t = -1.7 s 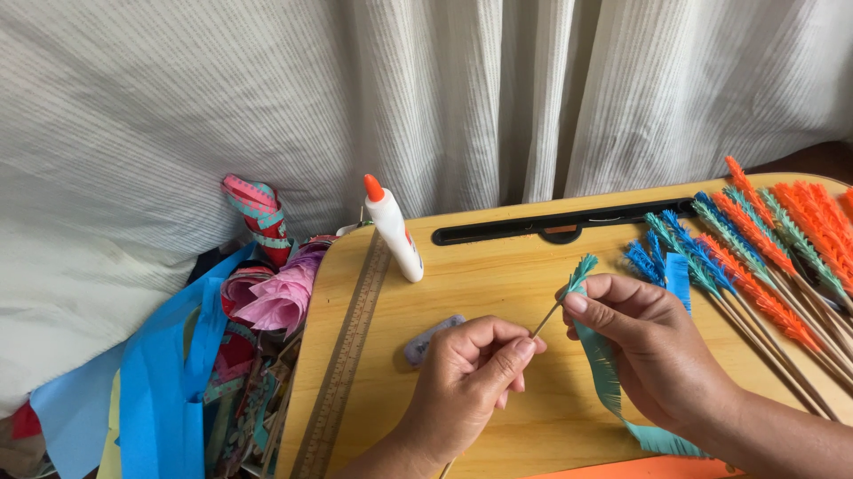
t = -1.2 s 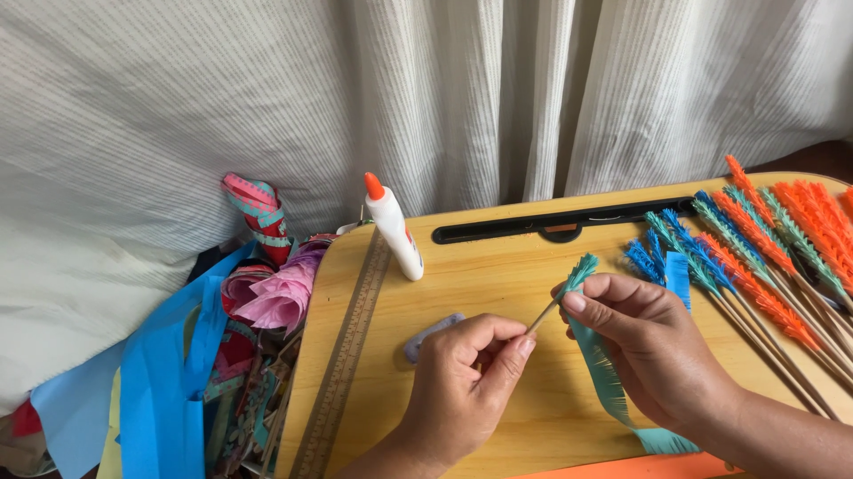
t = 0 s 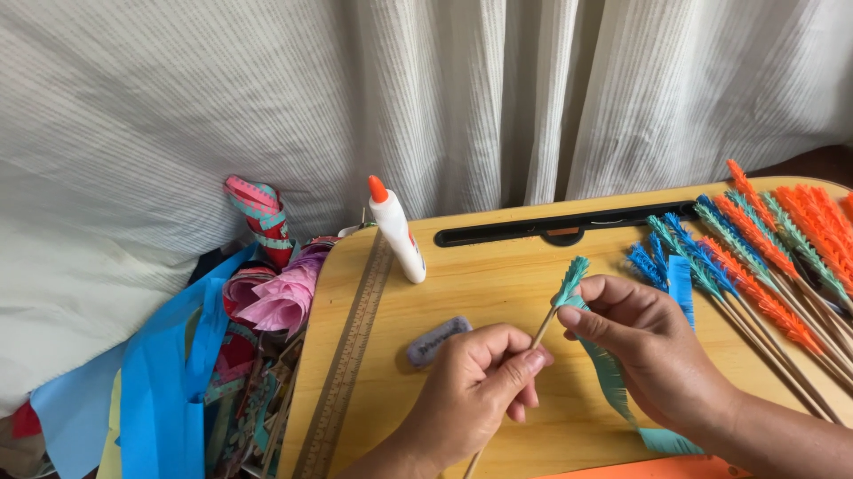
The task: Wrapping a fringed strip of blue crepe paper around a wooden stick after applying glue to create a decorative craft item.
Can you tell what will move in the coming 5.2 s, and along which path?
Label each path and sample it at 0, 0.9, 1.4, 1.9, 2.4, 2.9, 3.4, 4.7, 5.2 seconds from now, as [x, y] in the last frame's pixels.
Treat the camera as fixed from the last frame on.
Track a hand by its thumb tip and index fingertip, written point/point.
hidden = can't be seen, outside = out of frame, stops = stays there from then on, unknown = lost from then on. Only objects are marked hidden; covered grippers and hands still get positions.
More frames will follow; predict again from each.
teal fringed crepe paper strip: [609, 375] [605, 364] [604, 362] [606, 356] [608, 354] [606, 355] [607, 360] [586, 337] [598, 351]
left hand: [542, 353]/[540, 375] [539, 349]/[541, 369] [536, 348]/[543, 363] [537, 347]/[536, 365] [542, 347]/[541, 363] [534, 346]/[539, 366] [541, 351]/[541, 372] [523, 346]/[548, 308] [532, 356]/[561, 321]
right hand: [568, 315]/[572, 302] [567, 321]/[575, 302] [570, 316]/[577, 307] [578, 307]/[582, 303] [577, 310]/[584, 301] [578, 310]/[582, 313] [573, 324]/[590, 304] [593, 307]/[581, 297] [585, 324]/[582, 315]

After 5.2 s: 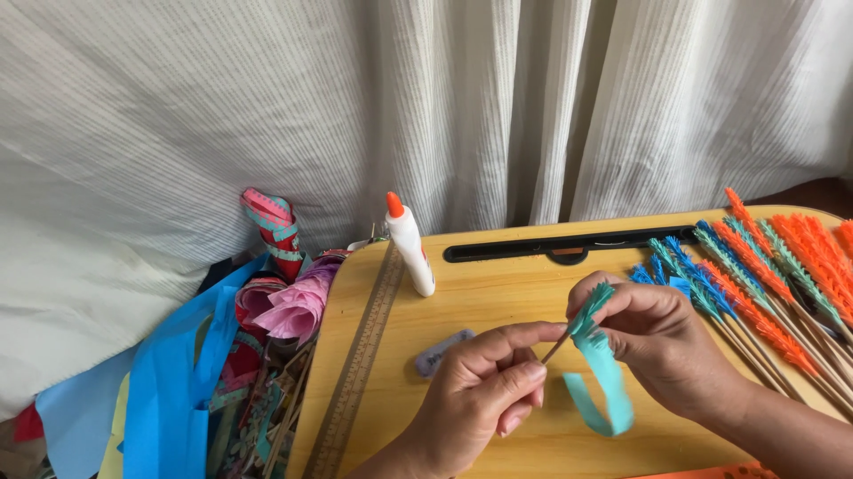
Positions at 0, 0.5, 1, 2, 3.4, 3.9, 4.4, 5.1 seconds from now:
wooden stick: [553, 350] [564, 367] [557, 364] [560, 365] [560, 361] [577, 349] [572, 347] [566, 338]
teal fringed crepe paper strip: [602, 363] [611, 377] [606, 375] [604, 382] [583, 288] [589, 296] [582, 295] [580, 289]
left hand: [539, 367]/[567, 335] [552, 385]/[579, 349] [548, 377]/[551, 336] [552, 379]/[542, 329] [540, 352]/[565, 388] [556, 367]/[561, 404] [556, 369]/[561, 397] [548, 356]/[558, 375]
right hand: [590, 338]/[587, 328] [594, 343]/[587, 343] [587, 344]/[582, 339] [591, 346]/[570, 336] [600, 319]/[604, 311] [608, 315]/[604, 295] [603, 317]/[597, 306] [599, 311]/[603, 313]

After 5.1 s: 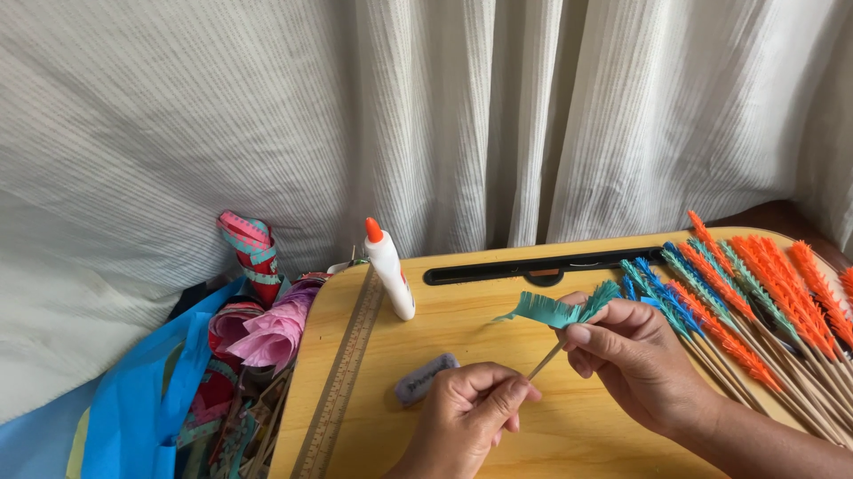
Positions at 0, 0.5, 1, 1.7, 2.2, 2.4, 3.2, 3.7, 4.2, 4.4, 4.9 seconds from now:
teal fringed crepe paper strip: [556, 313] [559, 309] [559, 315] [567, 330] [554, 324] [562, 317] [548, 295] [561, 309] [558, 311] [557, 318] [550, 319]
left hand: [526, 381]/[537, 400] [529, 384]/[531, 397] [533, 387]/[533, 400] [538, 393]/[532, 404] [525, 382]/[529, 400] [523, 381]/[530, 402] [537, 409]/[558, 429] [535, 417]/[545, 429] [531, 418]/[542, 430] [531, 422]/[537, 428] [534, 425]/[536, 427]
right hand: [575, 335]/[579, 337] [573, 334]/[577, 339] [570, 337]/[581, 343] [559, 360]/[572, 374] [570, 353]/[555, 374] [584, 335]/[539, 338] [573, 314]/[566, 314] [588, 313]/[580, 320] [587, 321]/[574, 323] [586, 324]/[580, 326] [577, 332]/[575, 326]

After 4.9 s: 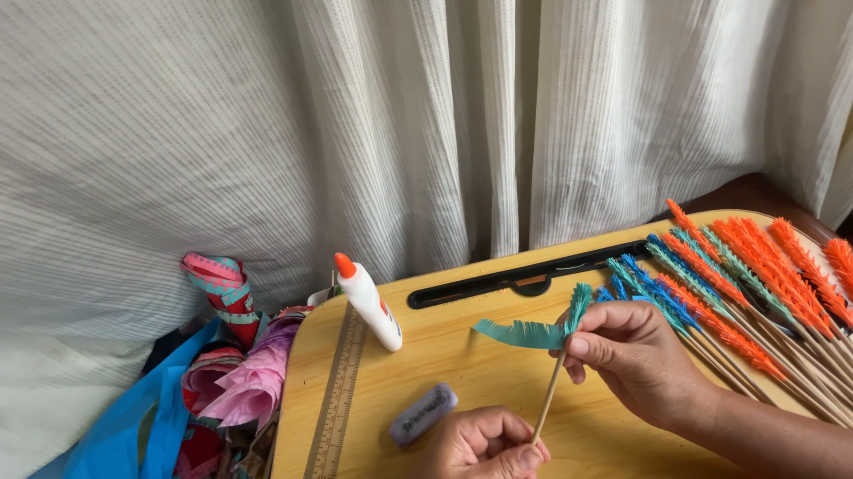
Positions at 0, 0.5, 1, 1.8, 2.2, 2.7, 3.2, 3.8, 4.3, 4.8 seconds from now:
teal fringed crepe paper strip: [542, 335] [544, 329] [541, 335] [547, 327] [551, 331] [551, 335] [549, 330] [548, 340] [548, 352] [546, 345]
left hand: [540, 452]/[543, 452] [539, 448]/[541, 449] [537, 441]/[537, 446] [538, 444]/[539, 448] [540, 448]/[541, 449] [544, 460]/[532, 456] [553, 463]/[531, 457] [538, 444]/[546, 457] stops

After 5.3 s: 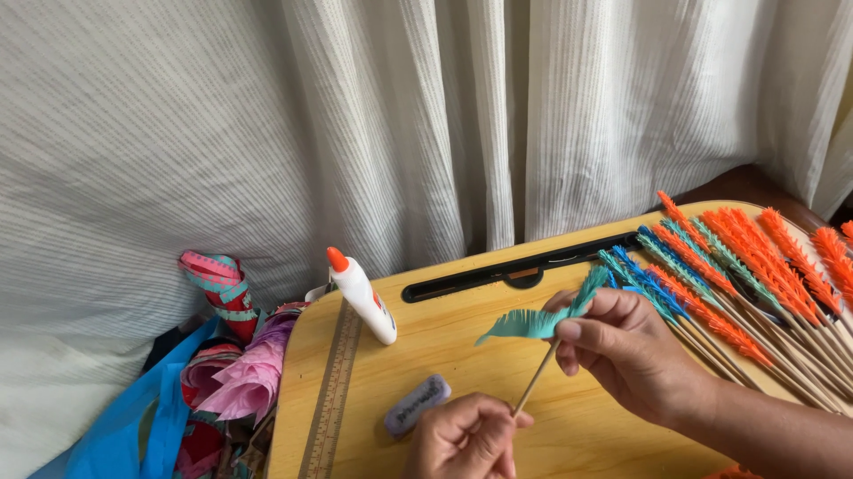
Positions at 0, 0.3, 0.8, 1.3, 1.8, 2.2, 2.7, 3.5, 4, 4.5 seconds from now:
teal fringed crepe paper strip: [540, 323] [556, 305] [549, 316] [546, 319] [545, 316] [549, 317] [546, 322] [547, 319] stops
left hand: [512, 415]/[531, 430] [520, 431]/[542, 457] [530, 441]/[542, 460] [533, 446]/[545, 448] [505, 409]/[534, 438] [510, 421]/[531, 441] [518, 427]/[531, 441] [525, 433]/[529, 432] [524, 432]/[527, 427] [516, 423]/[530, 437]
right hand: [566, 328]/[566, 326] [574, 311]/[577, 318] [572, 322]/[574, 323] [570, 324]/[573, 332] [566, 321]/[571, 327] [565, 325]/[570, 331] [566, 329]/[573, 337] [569, 331]/[578, 334] [562, 326]/[567, 344] [565, 327]/[575, 343]

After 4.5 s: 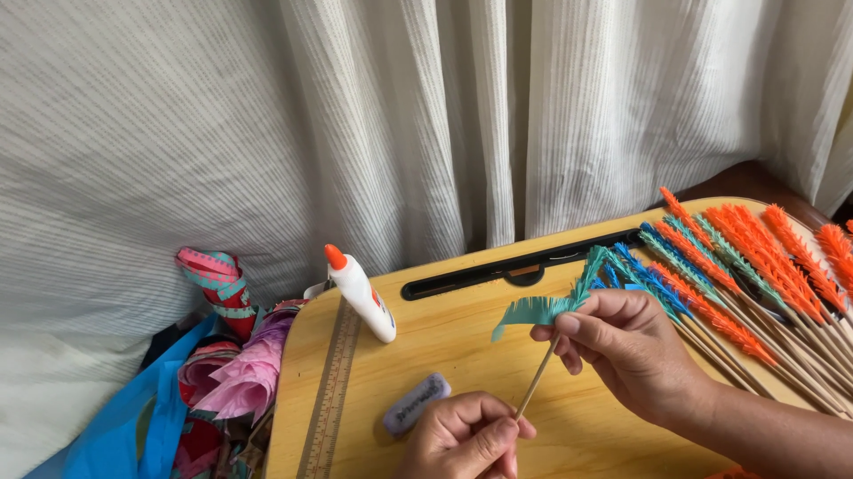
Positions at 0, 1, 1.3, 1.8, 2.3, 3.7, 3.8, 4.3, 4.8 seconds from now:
wooden stick: [542, 366] [545, 377] [548, 381] [546, 384] [543, 381] [536, 388] [536, 385] stops
teal fringed crepe paper strip: [545, 310] [540, 320] [537, 327] [543, 324] [536, 327] [529, 332] stops
left hand: [516, 421]/[530, 434] [540, 441]/[536, 438] [546, 450]/[538, 443] [543, 445]/[528, 442] [527, 424]/[526, 426] [515, 425]/[507, 426] [513, 417]/[531, 436] [515, 425]/[531, 446] [522, 427]/[515, 440]
right hand: [565, 324]/[575, 340] [555, 331]/[553, 350] [559, 336]/[563, 349] [558, 345]/[575, 353] [553, 349]/[560, 362] [549, 343]/[542, 356] [552, 338]/[544, 351] [558, 335]/[555, 345] [553, 344]/[549, 358]

